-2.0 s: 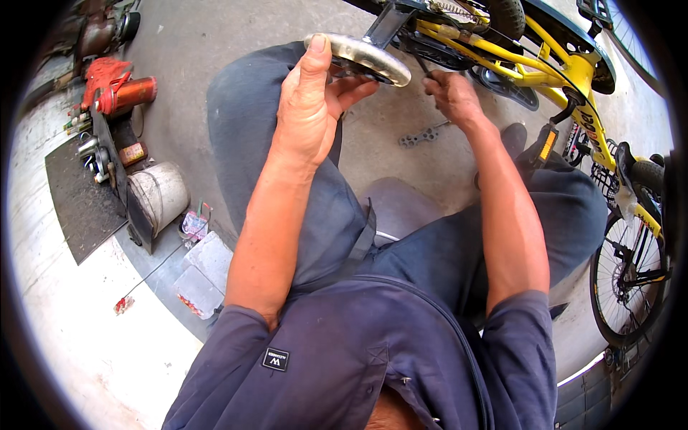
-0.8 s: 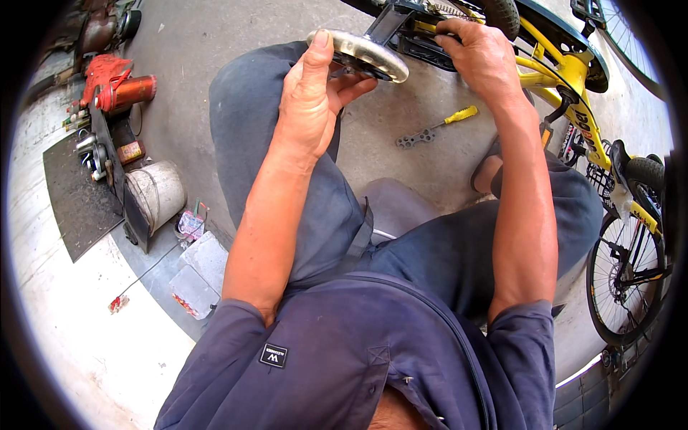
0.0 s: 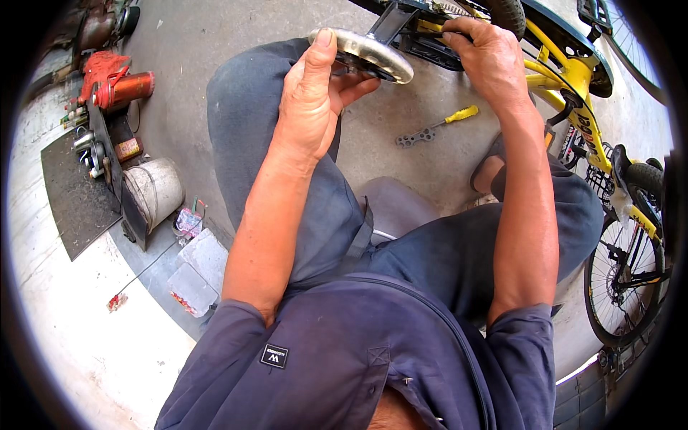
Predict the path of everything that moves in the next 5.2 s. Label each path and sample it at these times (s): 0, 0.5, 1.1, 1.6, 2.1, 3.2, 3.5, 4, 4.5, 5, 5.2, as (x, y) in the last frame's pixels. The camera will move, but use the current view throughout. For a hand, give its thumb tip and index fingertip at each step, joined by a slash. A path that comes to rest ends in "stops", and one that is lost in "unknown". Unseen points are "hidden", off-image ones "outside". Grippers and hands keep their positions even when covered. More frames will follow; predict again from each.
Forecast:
thin dark metal wrench: (433, 33) (428, 33) (445, 46) (447, 53) hidden hidden (469, 80) (453, 66) (447, 65) stops
right hand: (449, 33)/(448, 25) (443, 33)/(445, 24) (453, 49)/(460, 49) (454, 57)/(469, 53) (457, 82)/(473, 79) (476, 113)/(480, 107) (475, 93)/(486, 82) (462, 75)/(465, 64) (456, 70)/(458, 66) (446, 75)/(453, 67) (450, 73)/(453, 67)

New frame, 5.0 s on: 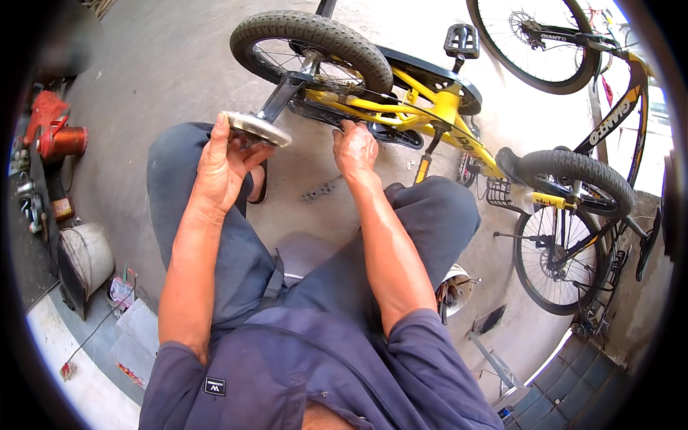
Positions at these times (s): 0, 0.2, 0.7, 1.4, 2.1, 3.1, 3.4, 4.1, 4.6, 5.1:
thin dark metal wrench: (334, 126) (335, 124) (336, 118) (338, 109) (317, 98) (339, 123) (341, 126) (343, 115) (333, 106) (323, 103)
yellow child's bicycle with training wheels: (445, 106) (447, 108) (437, 112) (434, 112) (430, 111) (433, 110) (436, 112) (437, 112) (432, 111) (430, 111)
right hand: (336, 133)/(342, 124) (339, 131)/(342, 125) (354, 129)/(355, 124) (346, 110)/(346, 103) (326, 99)/(329, 90) (340, 130)/(346, 124) (348, 131)/(351, 125) (350, 118)/(354, 114) (342, 110)/(347, 103) (331, 105)/(336, 95)

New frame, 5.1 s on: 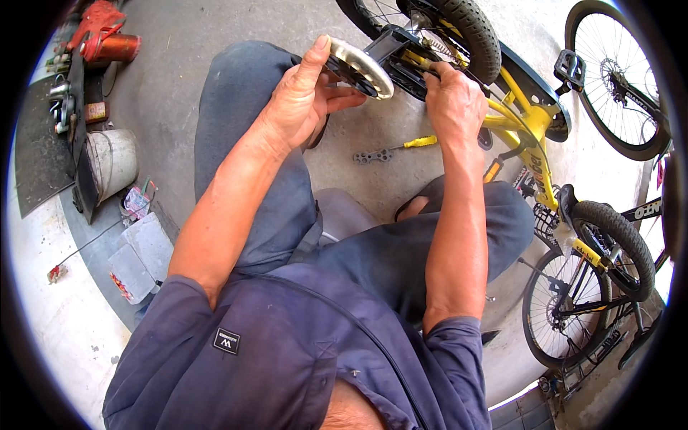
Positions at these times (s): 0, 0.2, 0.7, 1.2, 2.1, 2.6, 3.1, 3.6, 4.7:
thin dark metal wrench: (419, 69) (422, 73) (421, 89) hidden hidden hidden hidden hidden hidden
yellow child's bicycle with training wheels: (535, 123) (535, 122) (537, 122) (539, 125) (512, 74) (511, 69) (509, 62) (512, 60) (516, 85)
left hand: (318, 40)/(356, 61) (318, 39)/(354, 62) (318, 36)/(350, 69) (301, 35)/(341, 55) (293, 4)/(319, 22) outside/(318, 18) outside/(317, 13) outside/(318, 12) (289, 10)/(321, 34)
right hand: (428, 74)/(434, 66) (430, 79)/(439, 75) (426, 98)/(435, 100) (450, 107)/(445, 111) (430, 291)/(429, 288) (403, 334)/(395, 333) (407, 328)/(394, 329) (404, 332)/(393, 329) (451, 300)/(444, 297)

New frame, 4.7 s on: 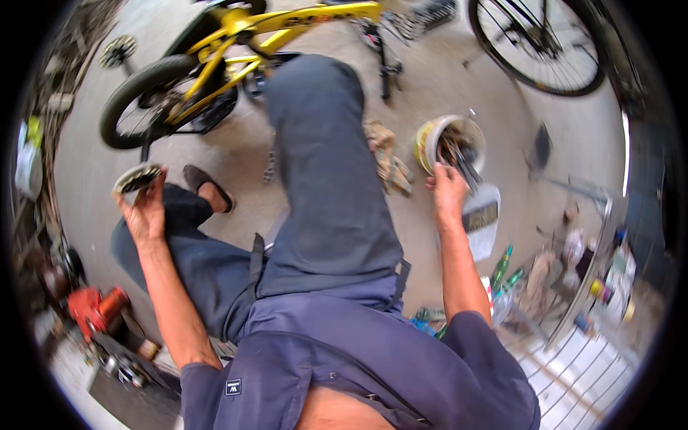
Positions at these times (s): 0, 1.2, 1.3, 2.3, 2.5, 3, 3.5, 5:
thin dark metal wrench: hidden hidden hidden hidden hidden hidden (207, 107) (190, 112)
yellow child's bicycle with training wheels: (237, 24) (226, 29) (220, 33) (191, 46) (187, 48) (196, 45) (212, 35) (205, 39)
right hand: (438, 163)/(433, 169) (227, 133)/(237, 123) (222, 128)/(229, 117) (213, 108)/(219, 103) (217, 110)/(222, 105) (227, 104)/(232, 100) (213, 105)/(216, 100) (193, 110)/(199, 102)

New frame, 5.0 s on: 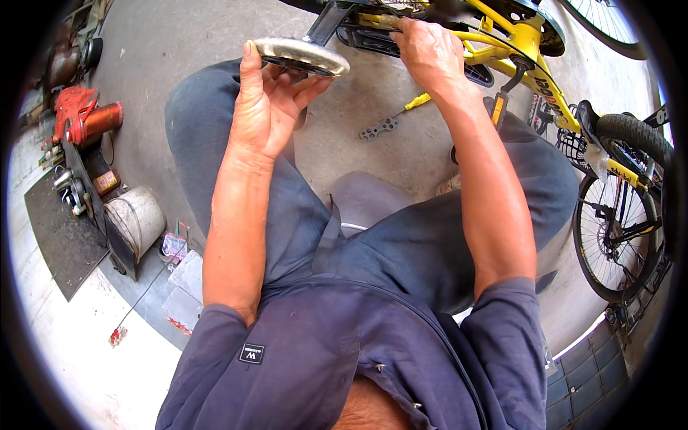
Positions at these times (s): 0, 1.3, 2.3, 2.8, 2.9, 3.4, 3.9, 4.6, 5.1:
thin dark metal wrench: (386, 31) (403, 40) (390, 31) (379, 26) (377, 24) (371, 23) (376, 30) (397, 45) (401, 43)
right hand: (395, 35)/(402, 32) (410, 46)/(418, 44) (401, 36)/(403, 27) (397, 29)/(404, 33) (393, 28)/(400, 32) (386, 25)/(393, 31) (389, 33)/(395, 28) (403, 53)/(410, 55) (410, 51)/(416, 46)

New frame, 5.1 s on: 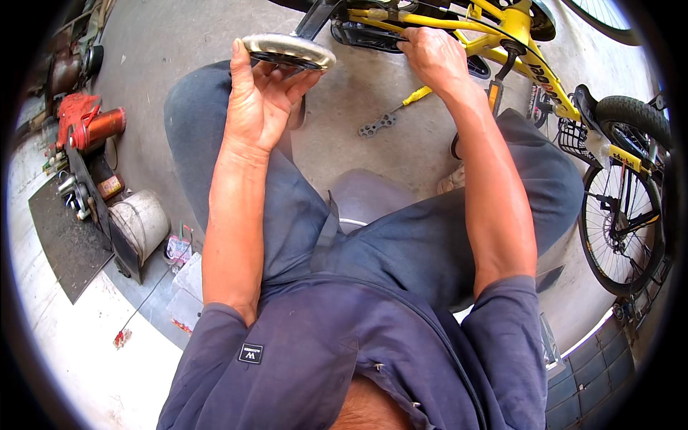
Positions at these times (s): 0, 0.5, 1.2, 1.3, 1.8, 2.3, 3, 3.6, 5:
thin dark metal wrench: (391, 37) (382, 30) (369, 18) (361, 16) (354, 16) (362, 23) (389, 43) (399, 44) (354, 14)
right hand: (401, 44)/(407, 39) (394, 35)/(397, 27) (389, 18)/(389, 22) (382, 15)/(382, 21) (375, 13)/(375, 20) (377, 26)/(381, 24) (393, 50)/(402, 49) (408, 50)/(414, 46) (367, 16)/(371, 15)

